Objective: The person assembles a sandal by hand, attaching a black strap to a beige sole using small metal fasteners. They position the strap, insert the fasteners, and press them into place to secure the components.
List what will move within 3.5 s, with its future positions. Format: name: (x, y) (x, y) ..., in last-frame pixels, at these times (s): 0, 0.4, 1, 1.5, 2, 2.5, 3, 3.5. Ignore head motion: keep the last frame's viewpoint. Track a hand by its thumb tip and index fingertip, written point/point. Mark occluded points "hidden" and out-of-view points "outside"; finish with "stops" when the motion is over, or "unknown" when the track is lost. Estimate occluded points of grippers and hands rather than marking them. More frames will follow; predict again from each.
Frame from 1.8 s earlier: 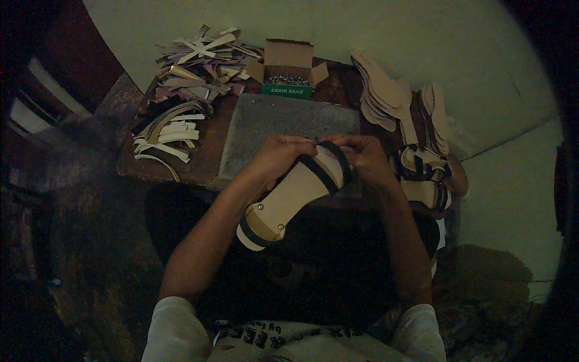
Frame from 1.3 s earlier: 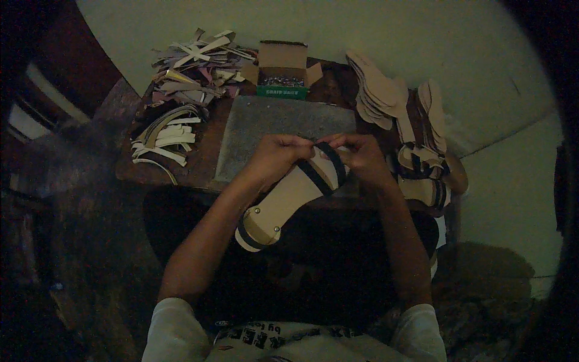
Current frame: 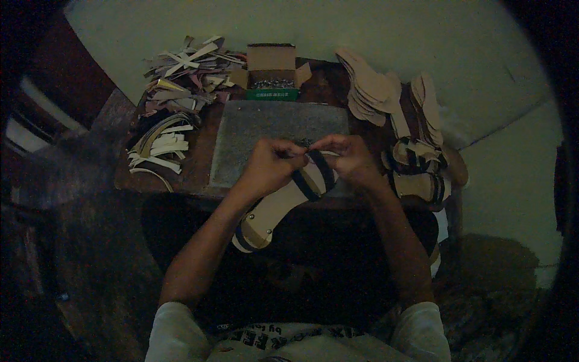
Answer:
beige sandal with black straps: (283, 198) (283, 198) (260, 158) (264, 156) (258, 161) (284, 160) (318, 151) (324, 173)
left hand: (303, 160)/(304, 158) (305, 161)/(303, 160) (249, 117)/(254, 116) (252, 117)/(266, 116) (254, 119)/(273, 117) (265, 126)/(273, 120) (275, 126)/(275, 118) (296, 149)/(306, 143)
right hand: (320, 162)/(312, 149) (314, 158)/(310, 151) (316, 149)/(317, 138) (318, 148)/(319, 142) (313, 145)/(314, 139) (308, 144)/(305, 140) (322, 140)/(322, 135) (326, 160)/(320, 153)

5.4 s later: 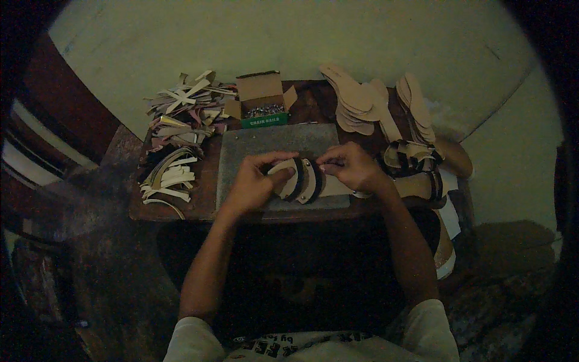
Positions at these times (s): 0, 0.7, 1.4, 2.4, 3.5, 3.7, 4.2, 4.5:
beige sandal with black straps: (320, 182) (321, 183) (324, 183) (327, 191) (325, 188) (323, 190) (320, 188) (308, 178)
left hand: (292, 170)/(295, 159) (291, 173)/(295, 163) (294, 174)/(294, 160) (305, 182)/(305, 169) (300, 178)/(298, 166) (299, 175)/(297, 163) (295, 175)/(293, 164) (280, 163)/(278, 151)
right hand: (323, 170)/(319, 165) (322, 170)/(318, 166) (323, 153)/(322, 147) (316, 174)/(314, 167) (316, 169)/(316, 161) (315, 170)/(313, 161) (313, 169)/(307, 158) (313, 160)/(307, 148)

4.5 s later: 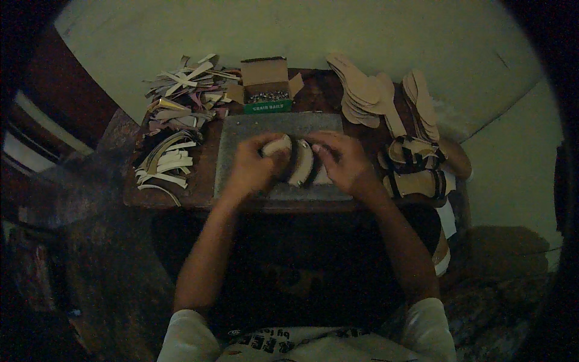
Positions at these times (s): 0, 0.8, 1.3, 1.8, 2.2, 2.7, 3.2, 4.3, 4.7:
beige sandal with black straps: (312, 167) (276, 115) (284, 122) (316, 147) (323, 159) (329, 174) stops
left hand: (284, 151)/(282, 138) (230, 122)/(227, 113) (242, 125)/(237, 117) (286, 140)/(280, 129) (297, 149)/(292, 137) (303, 158)/(301, 139) (303, 160)/(301, 146) stops
right hand: (318, 149)/(313, 137) (315, 161)/(316, 155) (313, 159)/(316, 156) (324, 148)/(322, 141) (327, 155)/(327, 146) (321, 161)/(321, 154) (319, 156)/(317, 148) stops

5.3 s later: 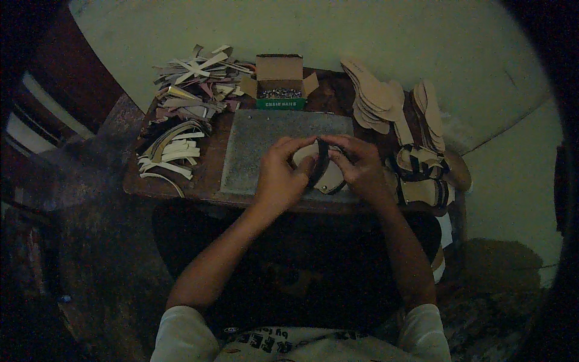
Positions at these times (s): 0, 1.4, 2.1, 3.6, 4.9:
left hand: (311, 158)/(312, 139) (307, 164)/(313, 147) (311, 163)/(313, 149) (314, 161)/(310, 150) (307, 158)/(305, 151)

